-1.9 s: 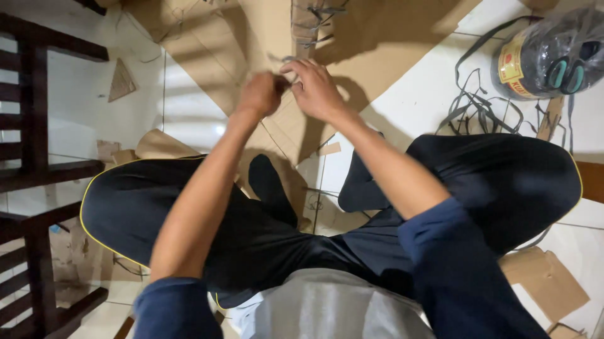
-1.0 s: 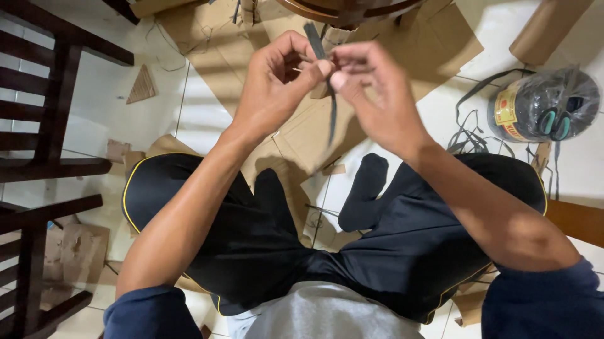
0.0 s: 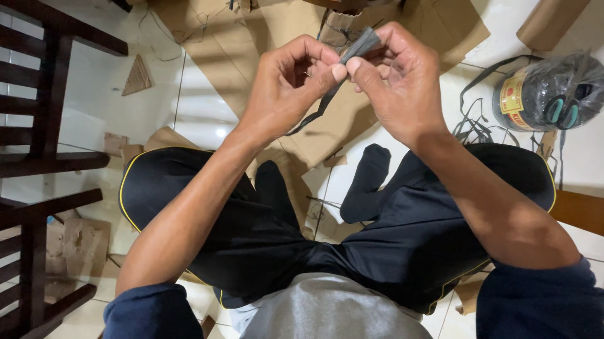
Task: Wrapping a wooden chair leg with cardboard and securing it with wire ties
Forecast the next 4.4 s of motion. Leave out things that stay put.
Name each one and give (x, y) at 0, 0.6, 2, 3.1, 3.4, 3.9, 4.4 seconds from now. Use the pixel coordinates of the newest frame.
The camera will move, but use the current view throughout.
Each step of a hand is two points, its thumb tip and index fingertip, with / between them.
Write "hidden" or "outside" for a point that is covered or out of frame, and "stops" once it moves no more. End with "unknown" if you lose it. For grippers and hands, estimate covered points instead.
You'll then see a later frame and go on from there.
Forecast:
dark plastic tie strip: (331, 90) (338, 89) (340, 88) (266, 26) (196, 28) (317, 105) (325, 91)
left hand: (342, 76)/(337, 70) (337, 71)/(334, 60) (336, 76)/(334, 75) (104, 5)/(110, 7) (120, 1)/outside (306, 95)/(305, 91) (316, 86)/(310, 74)
right hand: (350, 70)/(355, 57) (345, 72)/(351, 64) (347, 74)/(354, 71) (589, 16)/(567, 31) (474, 63)/(478, 44) (324, 114)/(321, 111) (345, 92)/(347, 89)

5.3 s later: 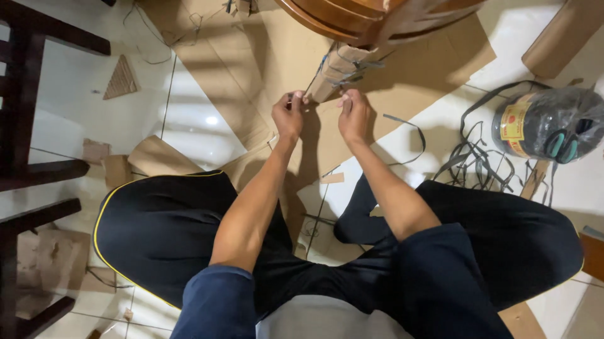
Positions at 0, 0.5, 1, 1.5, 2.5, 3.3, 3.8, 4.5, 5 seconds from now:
left hand: (301, 92)/(305, 95) (319, 104)/(319, 108) (321, 89)/(317, 92) (314, 90)/(312, 99) (317, 97)/(316, 94) (314, 97)/(311, 101) (303, 108)/(302, 110) (308, 106)/(307, 108) (313, 106)/(309, 106)
right hand: (348, 99)/(342, 98) (328, 100)/(317, 100) (325, 99)/(324, 99) (330, 99)/(330, 102) (329, 90)/(329, 94) (346, 88)/(337, 91) (343, 88)/(335, 87) (335, 93)/(328, 90) (336, 83)/(330, 82)

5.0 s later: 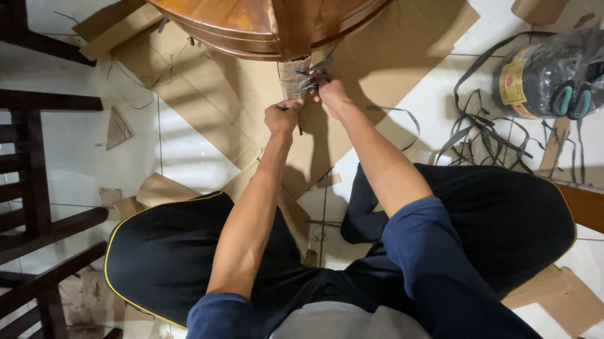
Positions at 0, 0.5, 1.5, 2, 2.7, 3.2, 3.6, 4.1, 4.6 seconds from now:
right hand: (317, 76)/(311, 76) (306, 94)/(304, 96) (299, 93)/(300, 90) (301, 94)/(303, 91) (301, 93)/(302, 92) (301, 98)/(294, 98) (300, 97)/(298, 92) stops

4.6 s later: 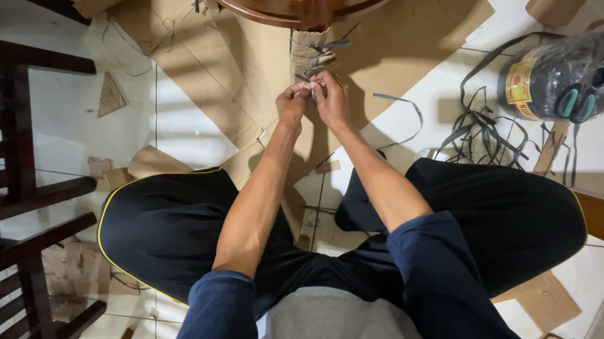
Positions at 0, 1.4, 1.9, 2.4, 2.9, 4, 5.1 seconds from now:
dark plastic tie strip: (307, 81) (307, 82) (304, 81) (304, 82) (303, 81) (309, 76) (321, 69)
left hand: (309, 85)/(307, 84) (307, 91)/(304, 86) (307, 87)/(302, 84) (306, 86)/(306, 89) (303, 84)/(305, 87) (297, 81)/(297, 84) outside
right hand: (312, 83)/(313, 81) (312, 82)/(313, 85) (310, 84)/(312, 83) (311, 85)/(309, 83) (309, 88)/(307, 84) (320, 75)/(317, 76) outside

